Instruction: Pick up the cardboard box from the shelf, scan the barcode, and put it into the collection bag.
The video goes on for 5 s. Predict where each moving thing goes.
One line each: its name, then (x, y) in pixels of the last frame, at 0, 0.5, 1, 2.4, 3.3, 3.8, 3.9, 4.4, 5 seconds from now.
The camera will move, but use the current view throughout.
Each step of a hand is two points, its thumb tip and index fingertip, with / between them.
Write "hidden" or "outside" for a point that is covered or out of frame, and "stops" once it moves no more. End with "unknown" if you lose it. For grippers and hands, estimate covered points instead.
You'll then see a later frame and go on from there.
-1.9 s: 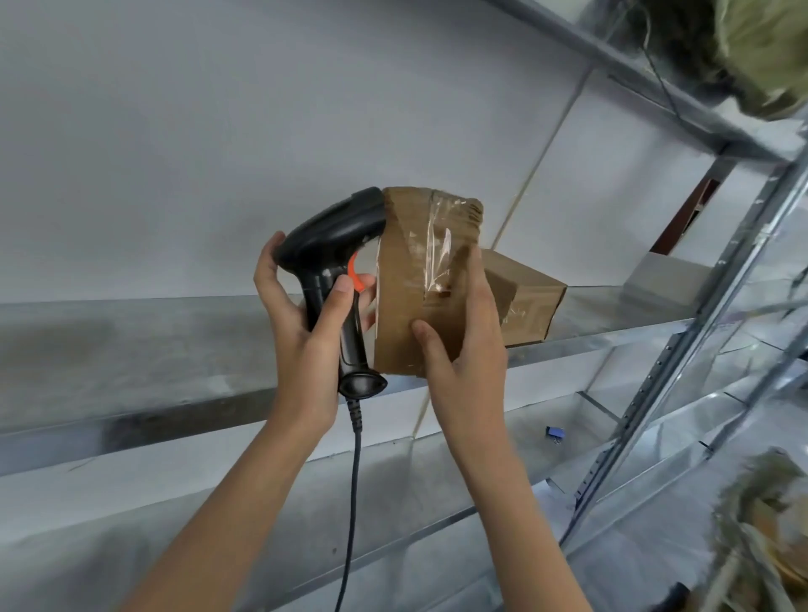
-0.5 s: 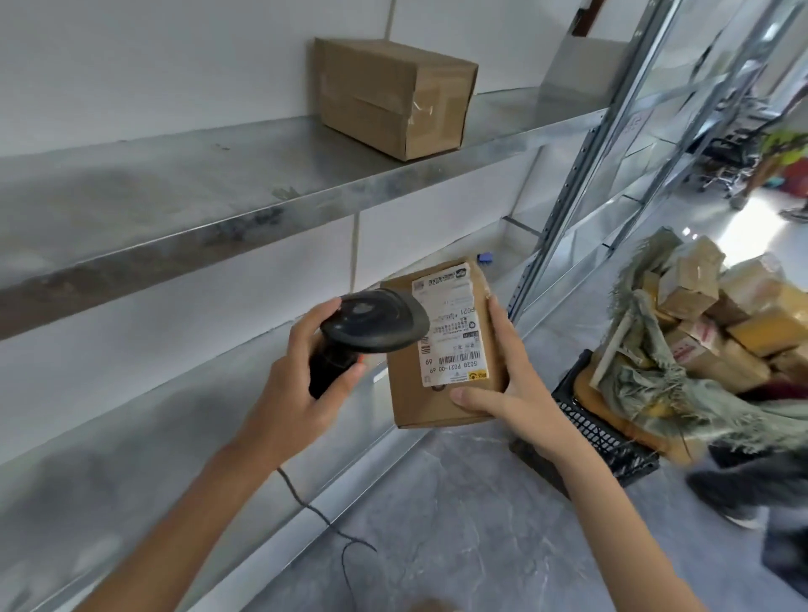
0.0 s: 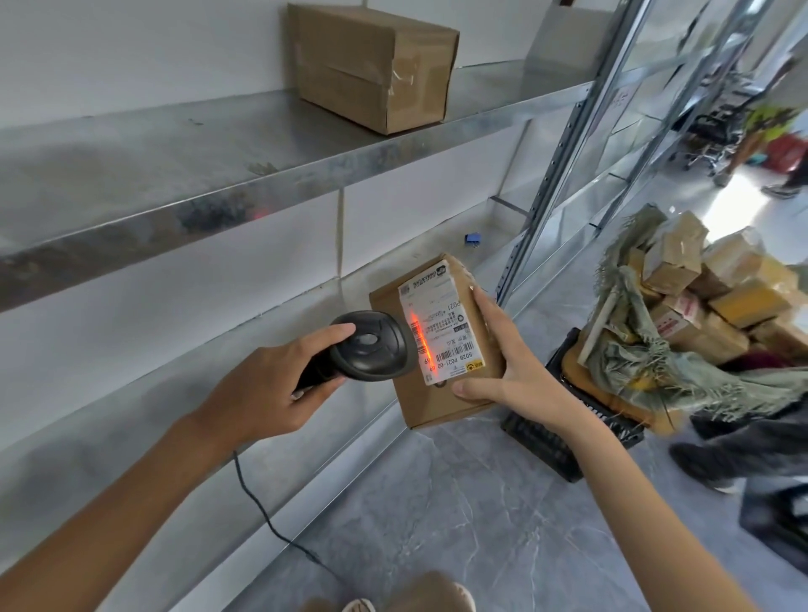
black corded barcode scanner: (357, 351) (353, 353) (350, 350) (660, 263) (787, 209) (740, 222) (735, 226) (732, 233) (743, 214)
glossy taped cardboard box: (438, 341) (437, 344) (436, 346) (719, 318) outside outside outside (800, 256) (805, 260)
left hand: (346, 382)/(354, 315) (337, 375)/(345, 326) (334, 374)/(341, 323) (657, 282)/(658, 242) (788, 226)/(785, 191) (727, 249)/(754, 207) (722, 253)/(749, 211) (722, 260)/(743, 217) (729, 244)/(756, 197)
right hand: (450, 390)/(470, 287) (450, 395)/(469, 295) (448, 395)/(470, 297) (716, 337)/(770, 311) outside (795, 266)/outside (801, 258)/outside (796, 279)/(807, 258) (807, 249)/outside

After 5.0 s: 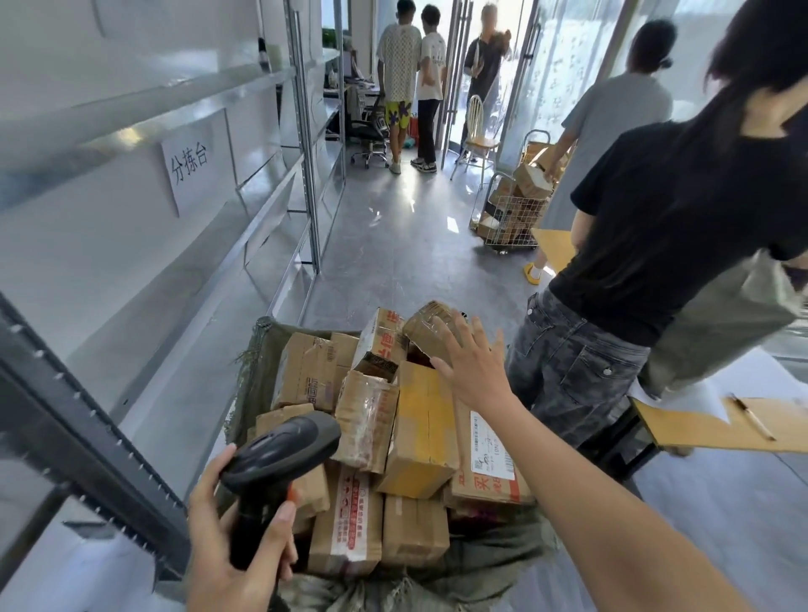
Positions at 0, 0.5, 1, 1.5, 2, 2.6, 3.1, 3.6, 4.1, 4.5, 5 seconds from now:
black corded barcode scanner: (270, 473) outside hidden hidden hidden hidden hidden hidden hidden hidden hidden
right hand: (431, 355)/(439, 316) (232, 481)/(262, 385) unknown

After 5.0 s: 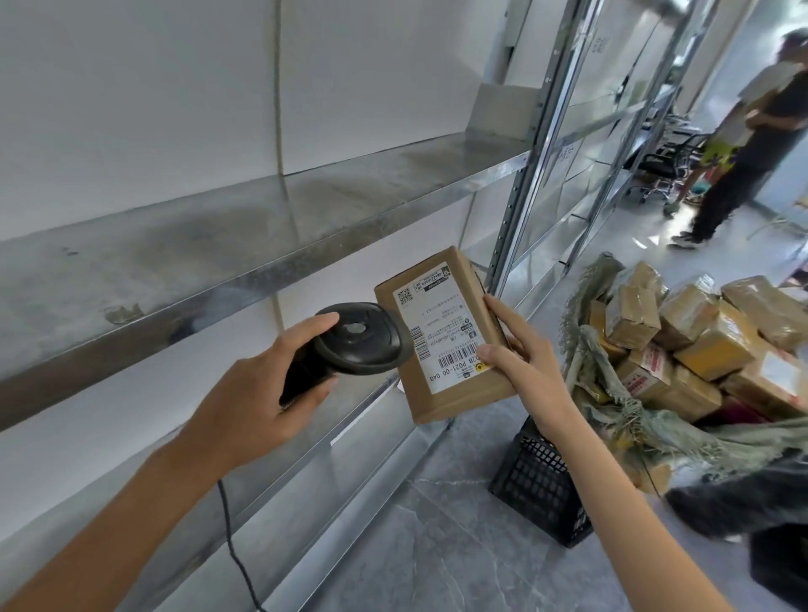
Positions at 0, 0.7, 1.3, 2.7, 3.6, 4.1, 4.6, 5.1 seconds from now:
black corded barcode scanner: (343, 346) (555, 329) (758, 296) (727, 282) (485, 312) outside outside outside
matte cardboard box with white label: (447, 333) (622, 405) (793, 364) (787, 359) (787, 359) hidden hidden hidden
left hand: (335, 384)/(332, 305) (564, 353)/(550, 302) (770, 314)/(752, 273) (737, 293)/(712, 264) (482, 330)/(456, 290) outside outside outside
right hand: (480, 347)/(480, 293) (663, 420)/(688, 397) outside (784, 315)/(801, 306) (498, 385)/(498, 351) outside outside outside

